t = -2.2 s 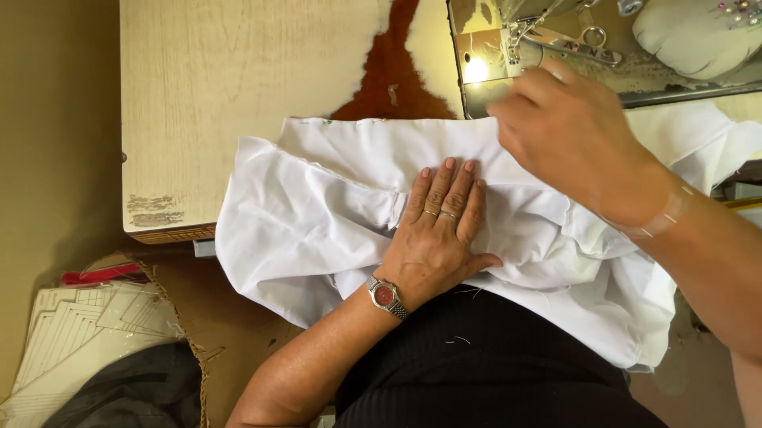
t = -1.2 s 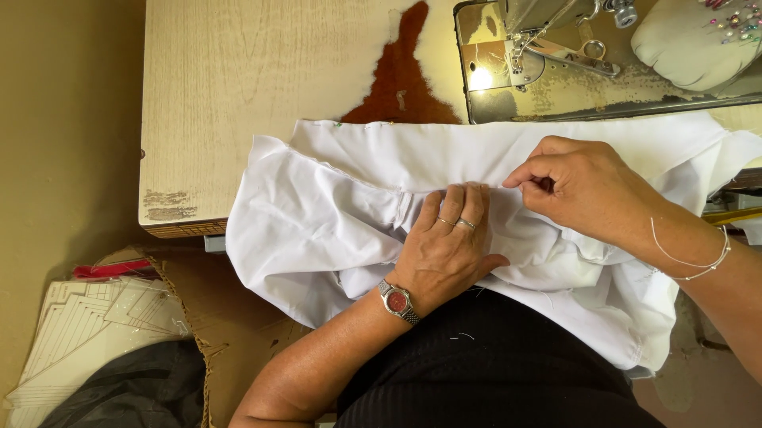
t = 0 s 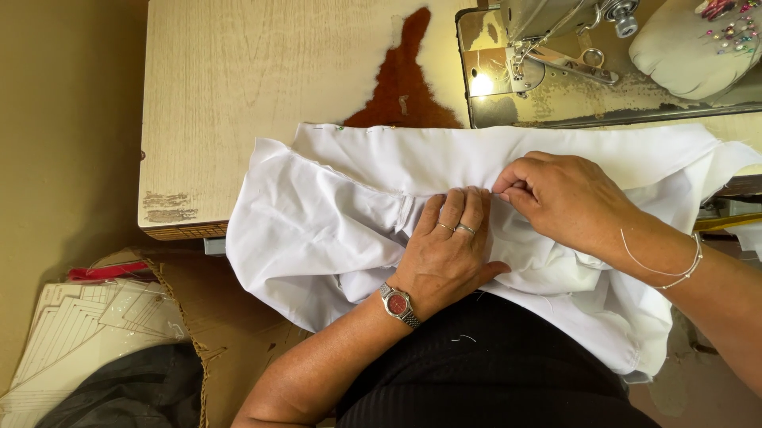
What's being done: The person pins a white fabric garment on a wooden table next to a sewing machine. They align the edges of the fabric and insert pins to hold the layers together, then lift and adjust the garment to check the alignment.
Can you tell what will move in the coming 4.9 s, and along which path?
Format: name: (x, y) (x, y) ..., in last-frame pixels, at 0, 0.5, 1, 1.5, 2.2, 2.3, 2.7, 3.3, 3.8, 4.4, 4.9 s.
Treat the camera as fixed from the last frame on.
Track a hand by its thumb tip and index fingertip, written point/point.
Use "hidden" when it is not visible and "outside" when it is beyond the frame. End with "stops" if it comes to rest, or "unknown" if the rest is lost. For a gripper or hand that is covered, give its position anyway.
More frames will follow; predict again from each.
white fabric garment: (482, 225) (476, 224) (467, 224) (463, 223) (470, 221) (472, 220) (481, 217) stops
straight sewing pin: (492, 194) (491, 191) (482, 191) (473, 189) (484, 178) stops
left hand: (509, 267)/(484, 191) (501, 251)/(481, 194) (489, 234)/(476, 202) (479, 231)/(472, 210) (480, 243)/(458, 204) (484, 250)/(461, 202) (534, 182)/(540, 173) (536, 183)/(539, 180) (536, 170)/(537, 183) (534, 176)/(539, 183) (521, 179)/(517, 178)
right hand: (508, 191)/(502, 194) (509, 194)/(505, 182) (508, 191)/(514, 194) (496, 189)/(507, 194) (572, 190)/(576, 190) (575, 190)/(573, 185) (560, 191)/(549, 166) (563, 187)/(551, 178) (563, 185)/(575, 193) (562, 180)/(564, 189) (551, 184)/(547, 173)

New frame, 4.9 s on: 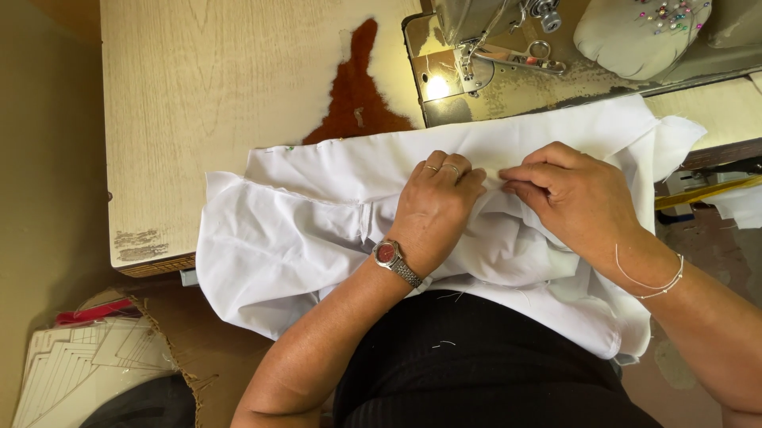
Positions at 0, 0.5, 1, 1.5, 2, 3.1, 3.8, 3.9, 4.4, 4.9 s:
left hand: (477, 182)/(474, 181) (463, 177)/(472, 178) (487, 186)/(482, 182) (486, 220)/(494, 190) (497, 221)/(485, 191) (517, 237)/(494, 203) (511, 239)/(487, 188) (511, 234)/(489, 186) stops
right hand: (509, 183)/(504, 173) (519, 167)/(514, 174) (521, 179)/(517, 183) (530, 189)/(508, 178) (524, 193)/(507, 175) (351, 127)/(359, 132) (494, 160)/(485, 163) (515, 175)/(503, 177) (526, 186)/(508, 184) (522, 186)/(508, 183)

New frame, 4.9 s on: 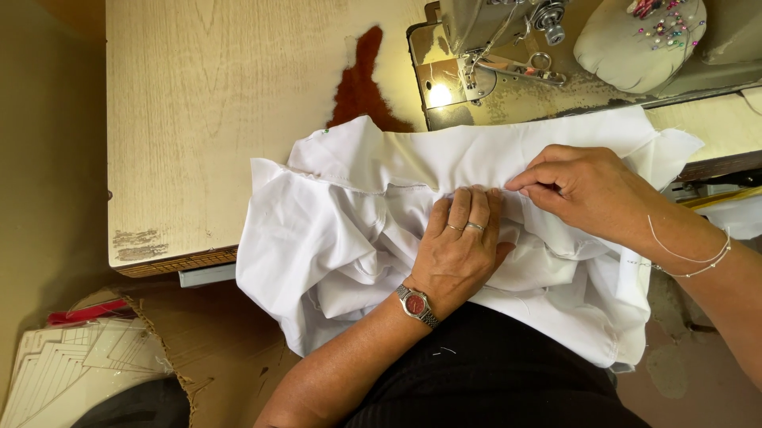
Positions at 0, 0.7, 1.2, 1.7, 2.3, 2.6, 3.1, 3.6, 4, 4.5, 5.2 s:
straight sewing pin: (502, 189) (503, 189) (497, 188) (499, 188) (498, 188) (496, 188) (488, 188) (505, 180) (485, 188) (482, 189) (479, 189)
left hand: (511, 234)/(493, 189) (505, 226)/(494, 189) (502, 229)/(491, 190) (501, 223)/(491, 188) (498, 228)/(482, 192) (495, 229)/(483, 190) (493, 226)/(482, 190) (487, 229)/(475, 192) (486, 229)/(474, 189) (485, 233)/(473, 188) (472, 227)/(466, 195)
right hand: (525, 191)/(511, 188) (517, 189)/(510, 189) (515, 187)/(508, 191) (521, 184)/(511, 187) (518, 192)/(514, 185) (517, 190)/(509, 185) (505, 185)/(499, 186) (521, 181)/(515, 180) (510, 191)/(495, 192) (500, 187)/(491, 191) (507, 189)/(498, 190)

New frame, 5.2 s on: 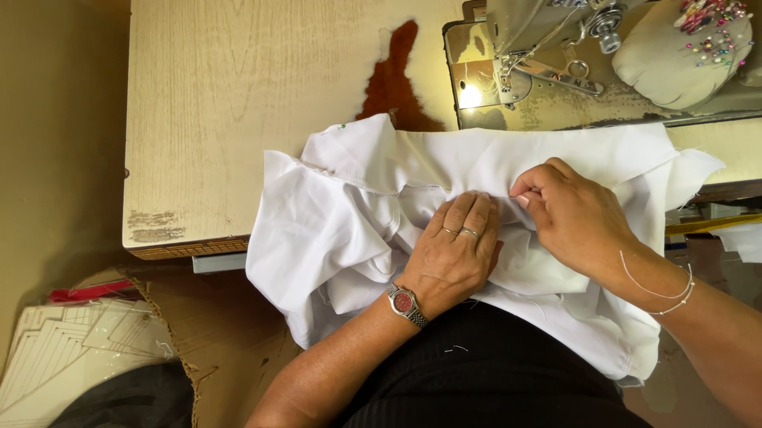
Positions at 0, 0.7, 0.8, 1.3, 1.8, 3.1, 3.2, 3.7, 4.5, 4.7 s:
white fabric garment: (469, 232) (456, 230) (454, 230) (466, 230) (430, 238) (464, 239) (466, 238) (467, 236) (464, 234) (462, 232)
straight sewing pin: (508, 196) (485, 195) (480, 193) hidden hidden hidden hidden hidden hidden hidden
left hand: (498, 234)/(495, 201) (490, 223)/(489, 204) (485, 222)/(487, 200) (434, 258)/(434, 244) (409, 251)/(415, 231) (384, 195)/(388, 185) (402, 187)/(414, 182) (410, 184)/(400, 192) (404, 210)/(419, 183) (463, 256)/(412, 188)
right hand: (532, 198)/(521, 197) (501, 198)/(503, 193) (506, 207)/(513, 182) (597, 157)/(592, 146) (397, 147)/(381, 145) (475, 172)/(469, 155) (477, 177)/(446, 175) (446, 179)/(440, 174) (447, 185)/(447, 192) (452, 188)/(446, 189)

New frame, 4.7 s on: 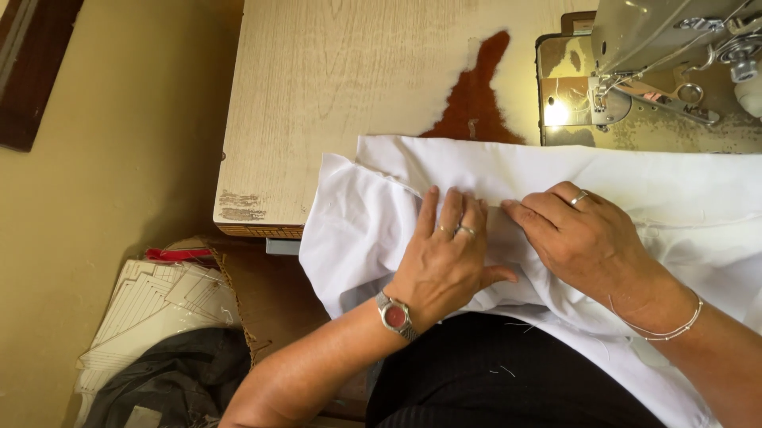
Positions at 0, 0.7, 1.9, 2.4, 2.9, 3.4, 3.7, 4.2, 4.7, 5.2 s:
white fabric garment: (526, 251) (521, 250) (519, 249) (520, 250) (521, 251) (521, 252) (520, 253) (511, 251) stops
straight sewing pin: hidden (539, 207) (497, 207) (498, 207) (497, 207) (497, 208) (499, 209) (495, 207) (490, 207) (488, 205)
left hand: (524, 276)/(480, 200) (529, 294)/(493, 206) (520, 278)/(469, 216) (531, 281)/(481, 205) (528, 284)/(480, 205) (524, 285)/(481, 205) (520, 281)/(472, 206) (516, 263)/(471, 208) (516, 266)/(468, 207) (514, 260)/(469, 207)
right hand: (522, 205)/(515, 205) (572, 201)/(551, 202) (527, 211)/(506, 211) (528, 213)/(508, 210) (523, 209)/(506, 209) (505, 210)/(500, 211) (520, 207)/(513, 205) (519, 207)/(510, 210) (510, 207)/(500, 210) (503, 204)/(499, 207)

